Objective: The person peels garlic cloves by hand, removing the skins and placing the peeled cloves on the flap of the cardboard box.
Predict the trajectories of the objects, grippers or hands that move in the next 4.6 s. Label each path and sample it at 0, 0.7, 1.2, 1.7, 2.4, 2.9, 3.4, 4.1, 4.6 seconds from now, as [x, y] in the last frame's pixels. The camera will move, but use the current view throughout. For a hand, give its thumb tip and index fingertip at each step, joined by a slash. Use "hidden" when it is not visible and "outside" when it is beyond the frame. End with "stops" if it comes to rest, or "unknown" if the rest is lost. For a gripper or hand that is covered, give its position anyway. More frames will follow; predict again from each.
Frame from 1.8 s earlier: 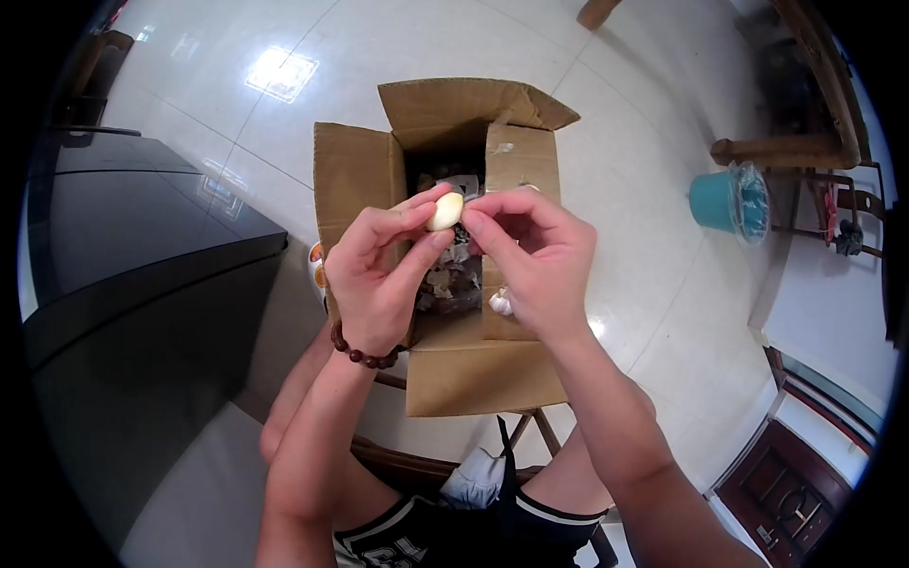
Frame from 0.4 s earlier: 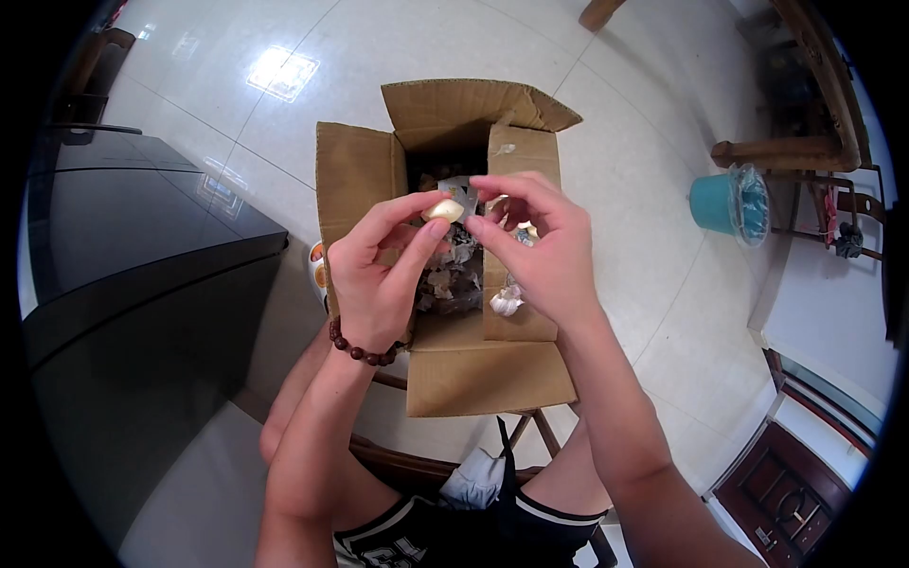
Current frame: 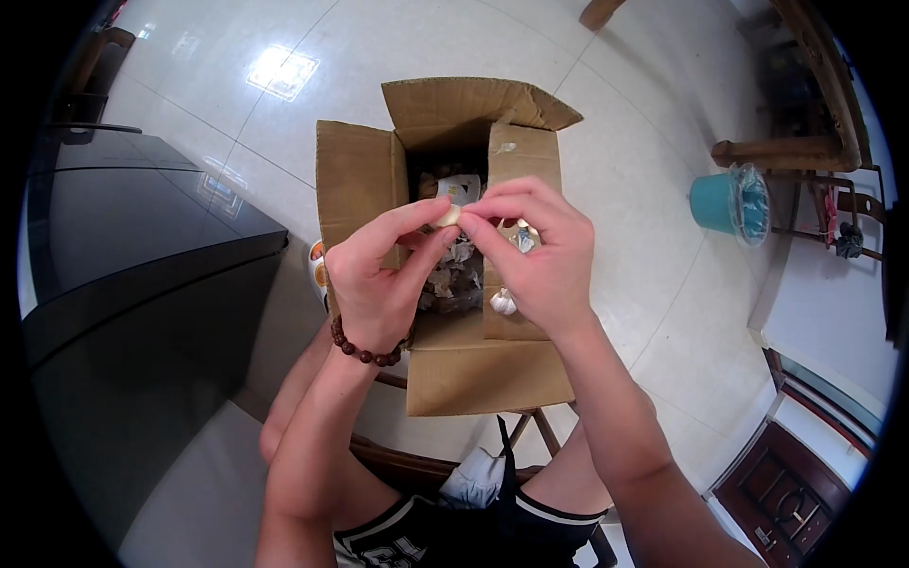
plump pale garlic clove: [447, 216] [450, 214] [451, 218] [447, 213] [549, 167] [517, 194] stops
partial garlic bulb: [503, 302] [503, 302] [503, 302] [503, 302] [503, 302] [503, 302] [501, 309] [440, 282] [425, 293]
left hand: [440, 230]/[439, 199] [439, 229]/[440, 200] [444, 230]/[441, 203] [437, 228]/[440, 200] [467, 206]/[468, 205] [478, 232]/[474, 232] [478, 303]/[471, 291] [434, 250]/[448, 250] [431, 296]/[430, 250]
right hand: [471, 222]/[474, 209] [476, 218]/[477, 208] [473, 227]/[476, 218] [492, 225]/[503, 221] [550, 175]/[552, 162] [524, 204]/[521, 191] [512, 312]/[511, 291] [463, 291]/[469, 256] [445, 294]/[446, 273]

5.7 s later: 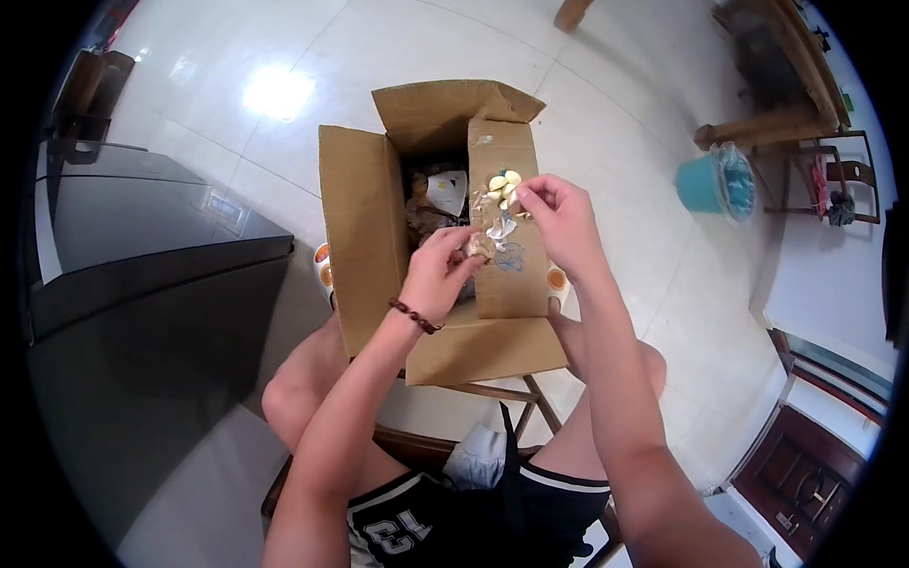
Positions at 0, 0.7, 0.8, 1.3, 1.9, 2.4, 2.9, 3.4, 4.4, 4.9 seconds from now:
partial garlic bulb: [480, 247] [501, 261] stops
slender white garlic clove: [514, 197] [517, 205] [513, 200] [435, 195] [431, 188] [430, 189] [430, 189] [449, 180] [450, 188] [439, 177]
left hand: [477, 259]/[477, 232] [497, 272]/[494, 247] [493, 268]/[487, 245] [432, 201]/[431, 191] [427, 198]/[425, 181] [418, 175]/[426, 203] [416, 171]/[416, 197] [444, 211]/[428, 208] [429, 186]/[449, 194] [421, 177]/[438, 184]
right hand: [519, 189]/[516, 195] [526, 198]/[521, 202] [521, 193]/[516, 198] [443, 185]/[438, 190] [434, 174]/[437, 210] [427, 184]/[444, 209] [438, 168]/[448, 206] [461, 157]/[466, 196] [463, 167]/[462, 204] [460, 177]/[456, 177]

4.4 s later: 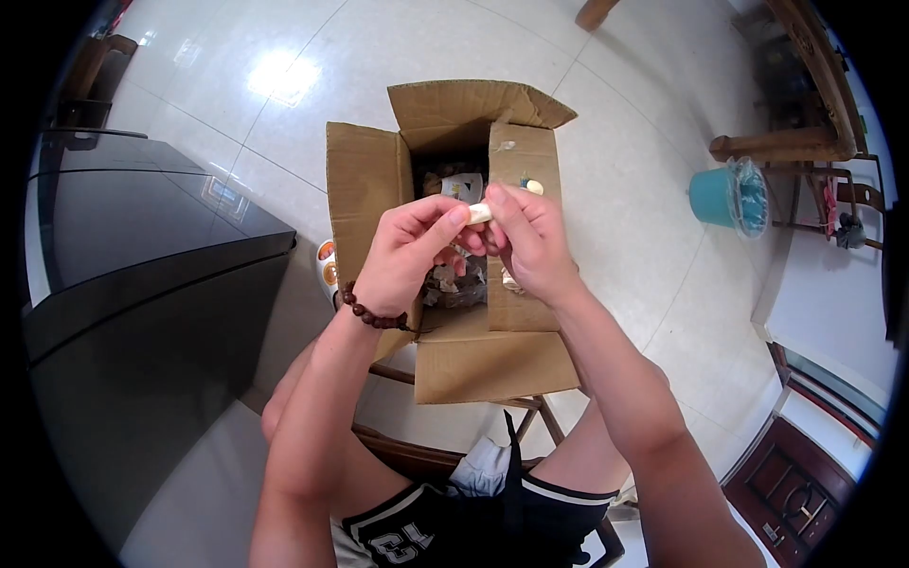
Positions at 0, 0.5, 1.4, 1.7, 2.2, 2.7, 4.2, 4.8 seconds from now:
partial garlic bulb: [510, 280] [510, 280] [510, 280] [510, 280] [510, 280] [510, 280] [460, 213] [454, 207]
slender white garlic clove: [479, 213] [467, 199] [457, 199] [464, 208] [546, 188] [520, 186] hidden [518, 187]
left hand: [455, 210]/[476, 218] [446, 198]/[464, 204] [431, 198]/[447, 203] [449, 215]/[448, 202] [466, 270]/[458, 241] [482, 285]/[472, 258] [468, 213]/[478, 202] [444, 199]/[450, 215]
right hand: [495, 190]/[491, 231] [491, 201]/[486, 201] [482, 225]/[483, 221] [486, 212]/[479, 195] [549, 188]/[553, 181] [525, 190]/[528, 185] [475, 212]/[472, 203] [450, 211]/[457, 217]

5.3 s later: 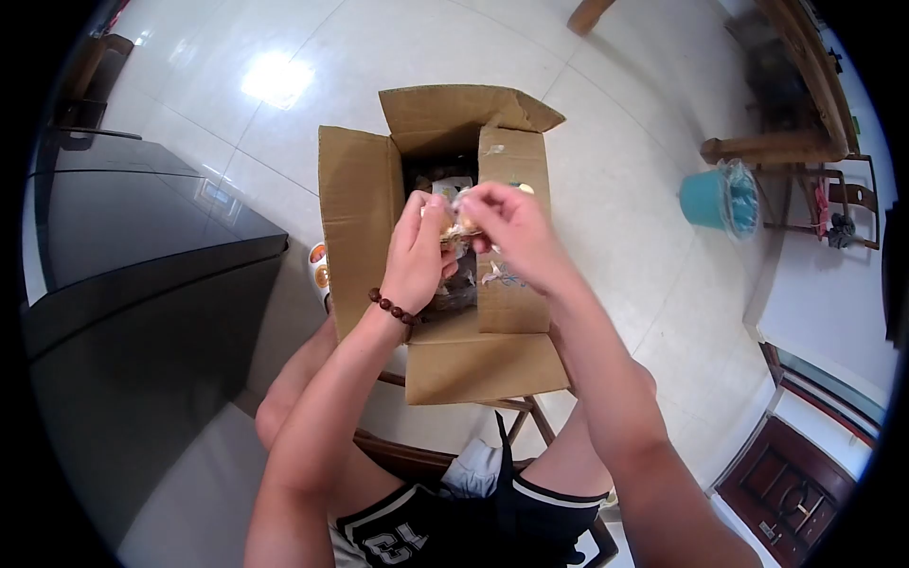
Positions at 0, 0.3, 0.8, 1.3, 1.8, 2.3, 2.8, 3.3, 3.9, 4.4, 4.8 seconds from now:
partial garlic bulb: [450, 233] [488, 259] [527, 286] [508, 277] stops
garlic clove with tan skin: [466, 216] [527, 214] [525, 224] [495, 196] [454, 198] [431, 189] [440, 197] [447, 197] [451, 197] [451, 198] [431, 182]
left hand: [433, 197]/[441, 219] [516, 260]/[505, 251] [522, 301]/[521, 273] [458, 205]/[460, 194] [448, 211]/[441, 198] [424, 203]/[421, 176] [441, 209]/[439, 188] [444, 206]/[448, 179] [439, 198]/[451, 175] [437, 199]/[451, 177] [410, 183]/[425, 160]
right hand: [469, 196]/[462, 209] [528, 194]/[522, 208] [528, 207]/[524, 219] [503, 187]/[501, 194] [464, 183]/[461, 196] [441, 229]/[448, 224] [461, 195]/[455, 184] [462, 197]/[461, 186] [465, 200]/[470, 187] [463, 197]/[474, 194] [458, 215]/[471, 208]

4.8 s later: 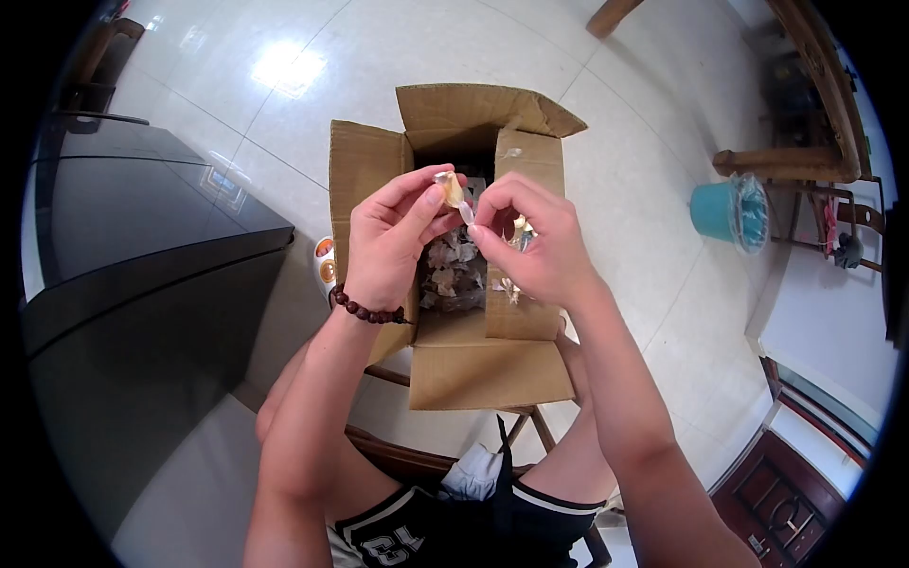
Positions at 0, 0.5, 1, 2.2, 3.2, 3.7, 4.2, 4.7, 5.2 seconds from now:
garlic clove with tan skin: [450, 189] [467, 203] [475, 208] [460, 195] [460, 214] [455, 210] [462, 212] [445, 196] [455, 208]
left hand: [429, 189]/[445, 165] [448, 198]/[468, 175] [462, 208]/[474, 184] [446, 197]/[451, 184] [464, 232]/[465, 190] [463, 221]/[454, 202] [468, 220]/[457, 205] [444, 206]/[434, 193] [462, 221]/[446, 203]
right hand: [478, 226]/[492, 220] [482, 204]/[486, 195] [489, 199]/[492, 200] [481, 202]/[485, 208] [526, 176]/[531, 179] [474, 209]/[474, 200] [477, 209]/[486, 212] [466, 220]/[471, 217] [471, 204]/[469, 195]

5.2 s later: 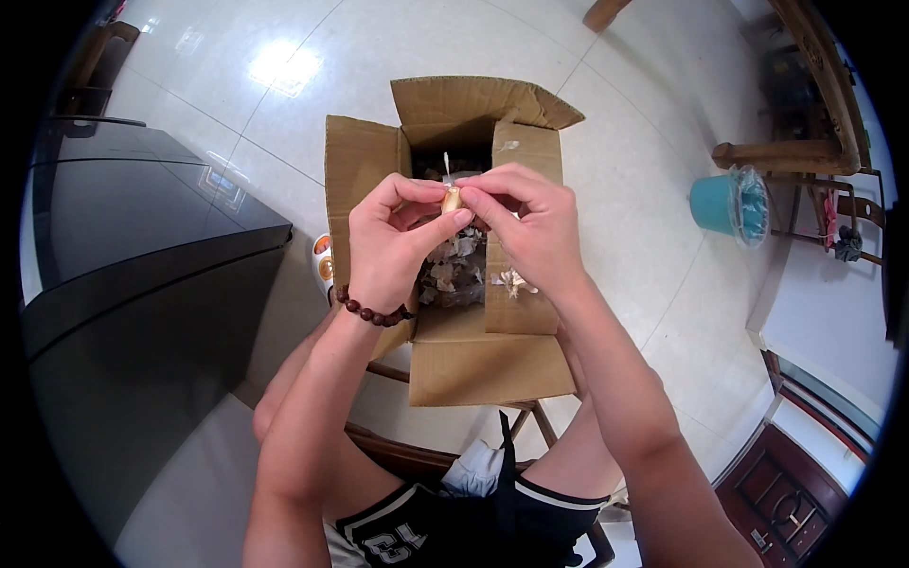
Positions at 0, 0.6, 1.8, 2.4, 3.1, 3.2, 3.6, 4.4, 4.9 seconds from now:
garlic clove with tan skin: [452, 200] [437, 185] [463, 199] [466, 199] [458, 191] [456, 189] [439, 178] [474, 197] [472, 201]
left hand: [459, 213]/[442, 195] [423, 187]/[429, 181] [456, 205]/[458, 185] [452, 202]/[460, 182] [453, 197]/[457, 167] [457, 199]/[456, 167] [437, 188]/[443, 153] [451, 199]/[458, 175] [445, 195]/[466, 193]
right hand: [468, 196]/[465, 187] [459, 213]/[457, 203] [480, 198]/[475, 191] [476, 194]/[476, 191] [476, 189]/[478, 191] [471, 191]/[476, 189] [501, 173]/[502, 174] [473, 208]/[464, 186] [467, 214]/[463, 177]

